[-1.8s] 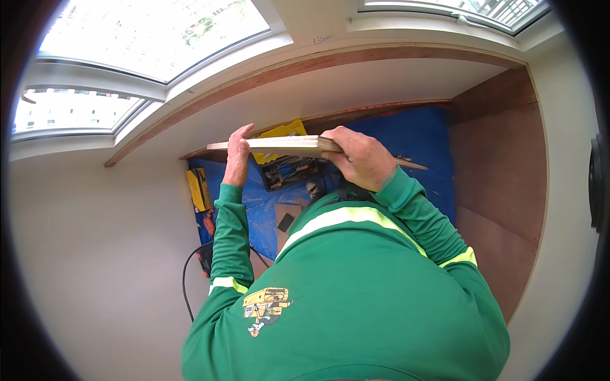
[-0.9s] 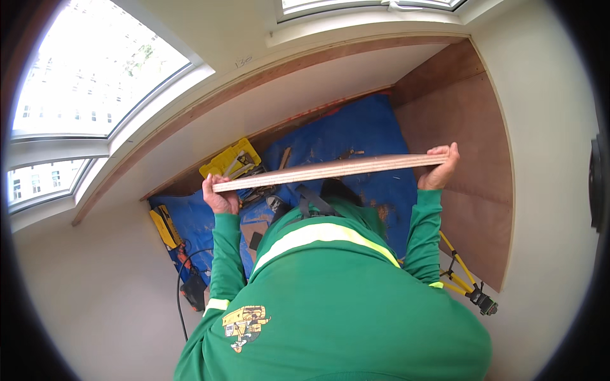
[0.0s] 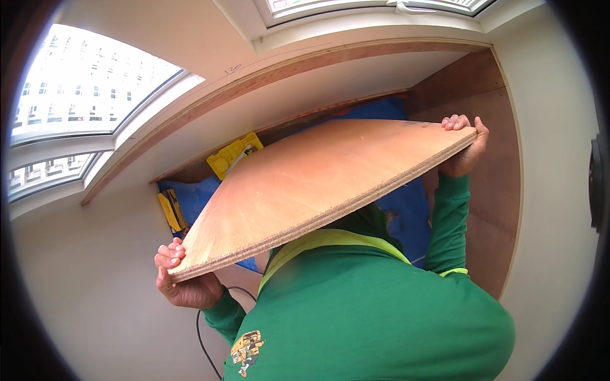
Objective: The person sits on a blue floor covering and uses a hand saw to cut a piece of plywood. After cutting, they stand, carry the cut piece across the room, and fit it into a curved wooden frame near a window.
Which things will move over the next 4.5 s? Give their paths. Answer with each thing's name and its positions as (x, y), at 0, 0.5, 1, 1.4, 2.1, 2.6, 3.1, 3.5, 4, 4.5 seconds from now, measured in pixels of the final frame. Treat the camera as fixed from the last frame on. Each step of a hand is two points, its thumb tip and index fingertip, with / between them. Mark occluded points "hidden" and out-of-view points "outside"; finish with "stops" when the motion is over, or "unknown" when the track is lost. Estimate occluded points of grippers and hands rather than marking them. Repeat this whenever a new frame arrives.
plywood panel: (315, 176) (341, 140) (369, 103) (360, 107) (279, 120) (281, 113) (322, 123) (319, 118) (289, 114) (295, 108)
left hand: (160, 272)/(176, 270) (213, 219)/(221, 217) (266, 121)/(268, 122) (219, 139)/(223, 142) (169, 164)/(176, 166) (165, 155)/(173, 156) (186, 179)/(196, 185) (182, 184)/(193, 189) (164, 157)/(171, 160) (252, 113)/(244, 96)
right hand: (481, 121)/(462, 132) (468, 86)/(456, 96) (478, 79)/(468, 85) (467, 83)/(457, 88) (381, 69)/(369, 79) (368, 57)/(357, 64) (419, 92)/(407, 101) (423, 86)/(411, 95) (372, 64)/(359, 75) (375, 91)/(372, 88)

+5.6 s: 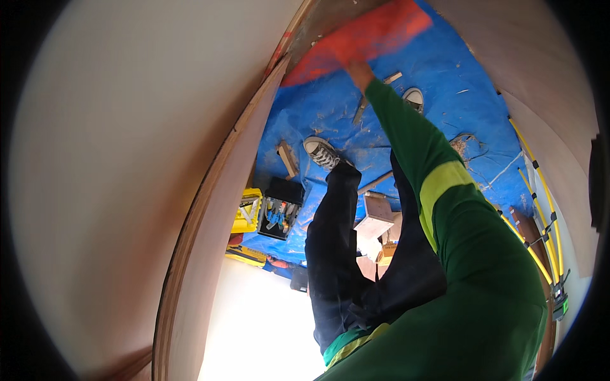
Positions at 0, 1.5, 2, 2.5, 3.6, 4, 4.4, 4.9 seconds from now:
plywood panel: (212, 224) (229, 325) (211, 329) outside (108, 102) (163, 36) (243, 7) outside
blue tarp with orange underside: (348, 119) (363, 193) stops
left hand: outside (191, 336)/(188, 314) (183, 335)/(178, 321) (166, 341)/(160, 315) (166, 232)/(165, 201) (186, 189)/(188, 171) (263, 159)/(253, 138) (223, 125)/(241, 105)
right hand: (339, 69)/(341, 65) outside unknown

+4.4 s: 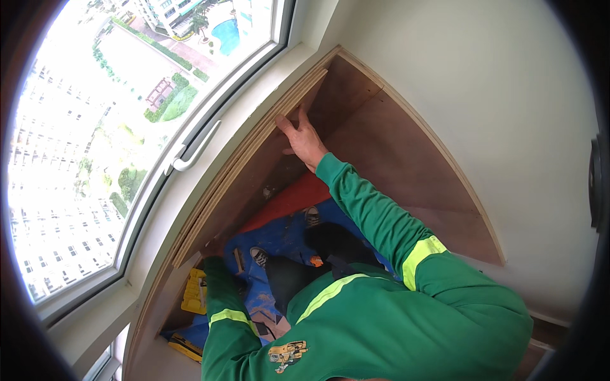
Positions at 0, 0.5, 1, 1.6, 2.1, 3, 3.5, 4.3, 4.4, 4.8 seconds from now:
plywood panel: (255, 171) (263, 161) (261, 163) (255, 170) (257, 171) (266, 183) (272, 163) (306, 134) (315, 135) (308, 142)
left hand: (232, 239)/(228, 229) (216, 216)/(226, 210) (244, 224)/(241, 217) (198, 237)/(186, 224) (196, 234)/(187, 227) (199, 215)/(197, 193) (212, 197)/(208, 175) (249, 132)/(251, 106) (253, 131)/(257, 105) (249, 130)/(252, 102)
right hand: (277, 116)/(302, 105) (295, 101)/(317, 91) (294, 92)/(319, 88) (293, 94)/(317, 83) (293, 96)/(319, 84) (314, 205)/(330, 171) (300, 83)/(325, 79) (276, 95)/(299, 88) (280, 91)/(315, 82) (270, 98)/(297, 88)

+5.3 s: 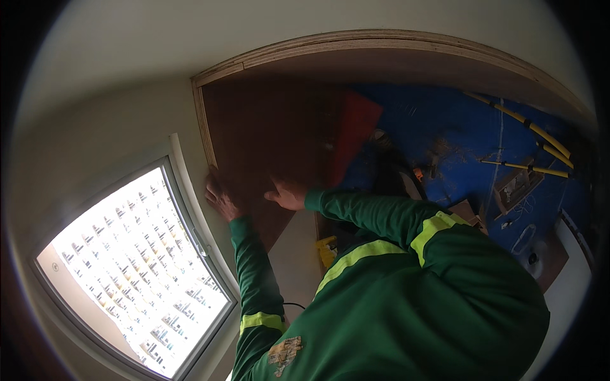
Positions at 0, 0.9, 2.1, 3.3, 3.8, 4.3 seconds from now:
plywood panel: (259, 157) (271, 183) (255, 202) (264, 173) (262, 203) (265, 213)
left hand: (230, 180)/(211, 167) (242, 176)/(229, 170) (260, 239)/(271, 232) (258, 242)/(267, 247) (259, 244)/(269, 248) (270, 241)/(277, 244)
right hand: (261, 188)/(261, 170) (198, 129)/(196, 111) (299, 246)/(278, 236) (379, 157)/(386, 139) (231, 180)/(226, 147) (250, 175)/(221, 153)

